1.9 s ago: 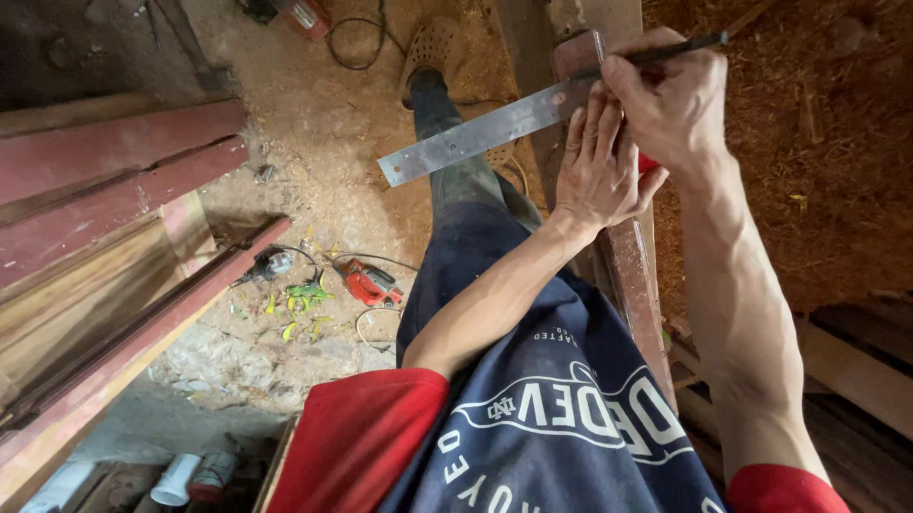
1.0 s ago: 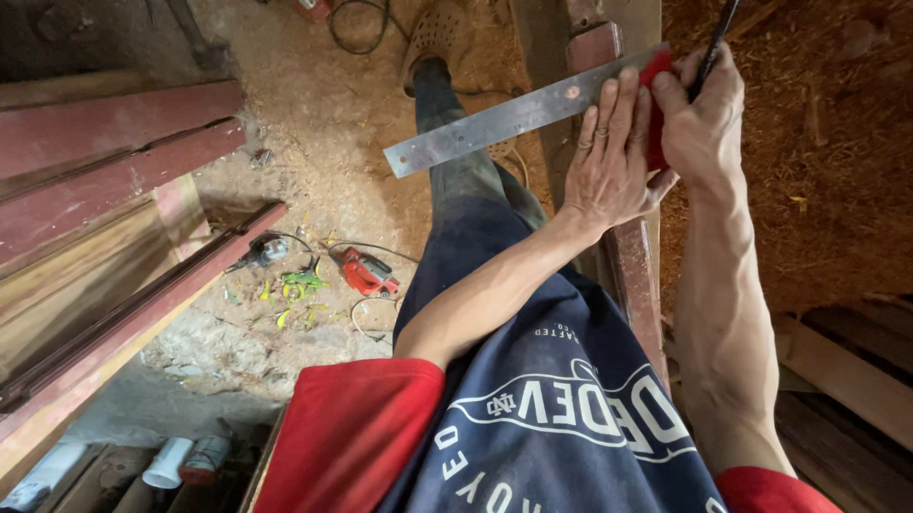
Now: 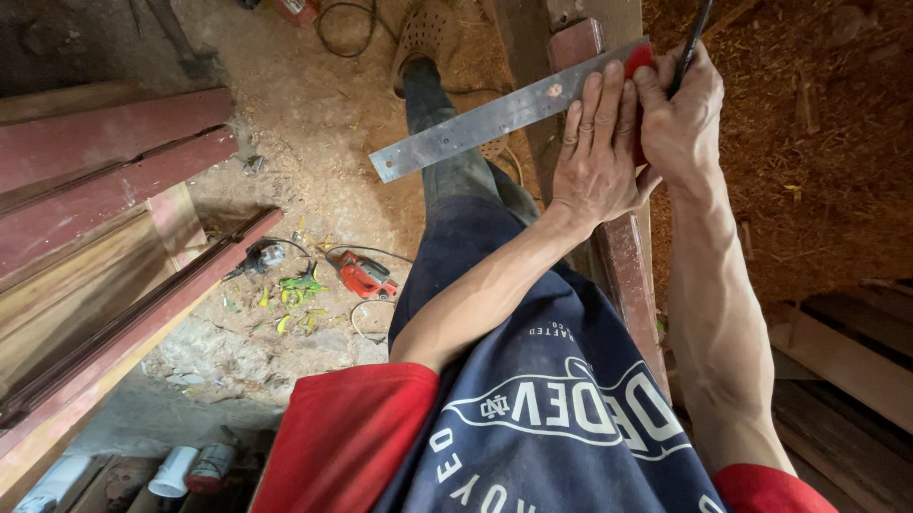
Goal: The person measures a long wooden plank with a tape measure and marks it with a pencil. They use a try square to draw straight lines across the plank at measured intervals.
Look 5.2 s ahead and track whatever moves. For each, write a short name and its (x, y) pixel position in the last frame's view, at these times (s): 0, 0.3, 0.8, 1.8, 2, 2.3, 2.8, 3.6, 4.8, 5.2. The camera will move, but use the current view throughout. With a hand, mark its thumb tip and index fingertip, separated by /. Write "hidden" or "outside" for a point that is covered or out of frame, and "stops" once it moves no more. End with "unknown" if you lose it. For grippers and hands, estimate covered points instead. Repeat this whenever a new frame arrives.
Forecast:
steel try square with red handle: (515, 111) (519, 107) (521, 107) outside (618, 19) outside outside outside stops
black pencil: (693, 40) (738, 4) (686, 23) (747, 57) hidden hidden hidden (672, 226) (664, 350) (670, 351)
yellow and black tape measure: hidden hidden hidden hidden hidden outside outside (603, 222) (640, 258) (640, 260)
left hand: (664, 154)/(626, 83) (668, 153)/(629, 82) (670, 155)/(634, 85) (595, 124)/(589, 83) outside outside outside (606, 233)/(611, 211) (661, 255)/(647, 237) (657, 251)/(644, 232)
right hand: (646, 67)/(661, 79) (707, 30)/(686, 40) (657, 22)/(646, 27) (672, 69)/(699, 75) (644, 2)/(648, 5) outside (632, 8)/outside (621, 230)/(637, 241) (670, 321)/(656, 336) (672, 322)/(660, 336)

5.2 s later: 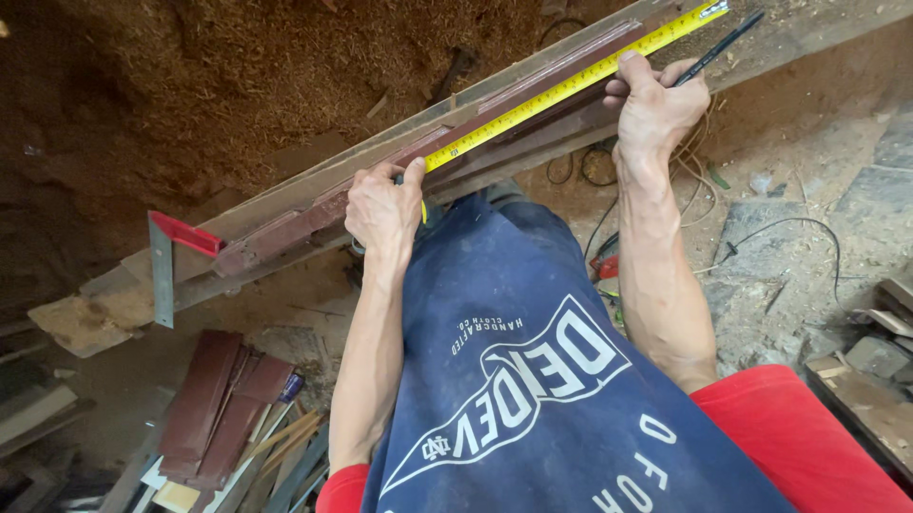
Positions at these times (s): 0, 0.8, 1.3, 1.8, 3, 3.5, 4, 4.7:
black pencil: (716, 50) (709, 44) (674, 41) (421, 119) hidden hidden hidden (613, 148)
yellow and black tape measure: (414, 204) (408, 201) (404, 205) (399, 203) (230, 310) (226, 316) (237, 319) (335, 304)
left hand: (420, 162)/(401, 172) (417, 160)/(400, 166) (409, 160)/(396, 164) (399, 159)/(380, 172) (215, 276)/(207, 281) (211, 279)/(204, 284) (226, 281)/(216, 285) (355, 262)/(346, 261)
right hand: (633, 50)/(662, 77) (628, 54)/(658, 79) (610, 52)/(634, 81) (413, 151)/(433, 156) unknown

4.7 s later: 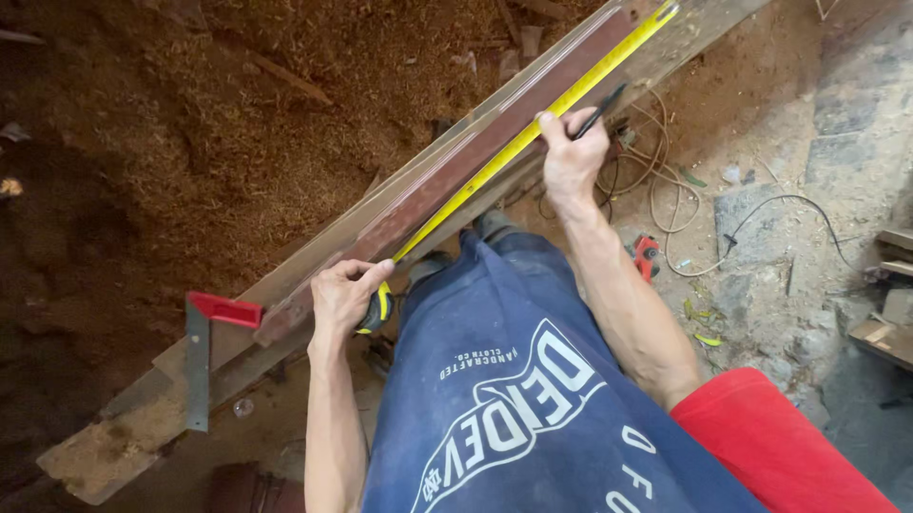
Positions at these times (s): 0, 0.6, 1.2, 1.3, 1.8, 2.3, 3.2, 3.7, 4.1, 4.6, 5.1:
black pencil: (598, 113) (629, 80) (622, 81) (623, 78) (627, 88) (617, 91) (615, 92) (603, 87) (417, 175) (343, 222) (402, 190)
yellow and black tape measure: (374, 306) (351, 299) (363, 295) (361, 294) (363, 292) (363, 292) (363, 292) (361, 292) (351, 290) (330, 303) (239, 385)
left hand: (386, 266)/(377, 271) (350, 253)/(333, 265) (358, 247)/(343, 262) (359, 247)/(344, 262) (360, 245)/(345, 260) (360, 246)/(343, 260) (361, 245)/(346, 259) (359, 243)/(344, 254) (342, 243)/(323, 263) (306, 270)/(295, 281) (204, 364)/(200, 370)
right hand: (544, 116)/(570, 135) (569, 89)/(602, 100) (563, 93)/(592, 104) (563, 93)/(592, 103) (566, 95)/(590, 110) (563, 93)/(588, 111) (562, 93)/(590, 108) (560, 86)/(582, 102) (408, 195)/(420, 199) (344, 242)/(353, 243) (403, 217)/(401, 215)

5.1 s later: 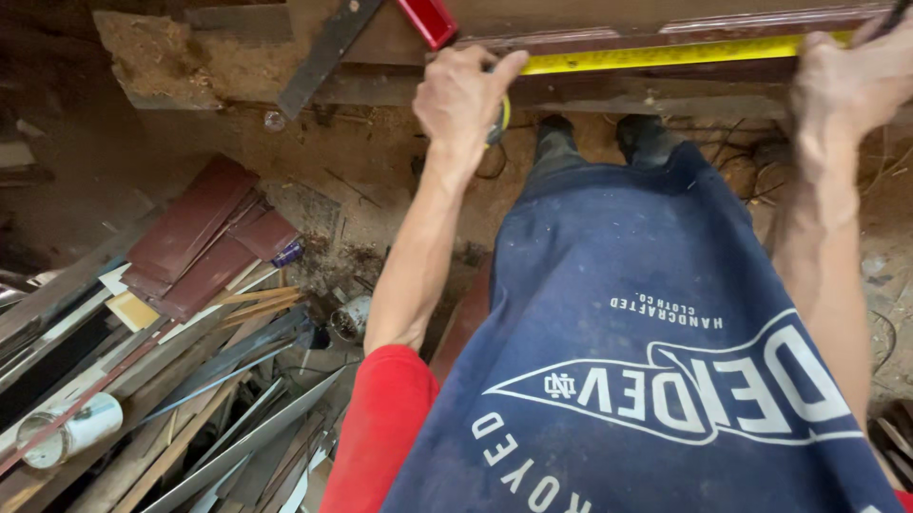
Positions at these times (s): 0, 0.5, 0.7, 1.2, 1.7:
black pencil: (890, 19) hidden hidden hidden (855, 94)
yellow and black tape measure: (492, 114) (463, 125) (465, 125) (467, 120) (466, 152)
left hand: (527, 56)/(494, 63) (480, 66)/(454, 74) (480, 65)/(456, 74) (473, 65)/(450, 73) (487, 108)/(467, 109)
right hand: (827, 57)/(841, 52) (832, 89)/(842, 83) (829, 92)/(838, 86) (831, 88)/(833, 83) (875, 55)/(860, 49)

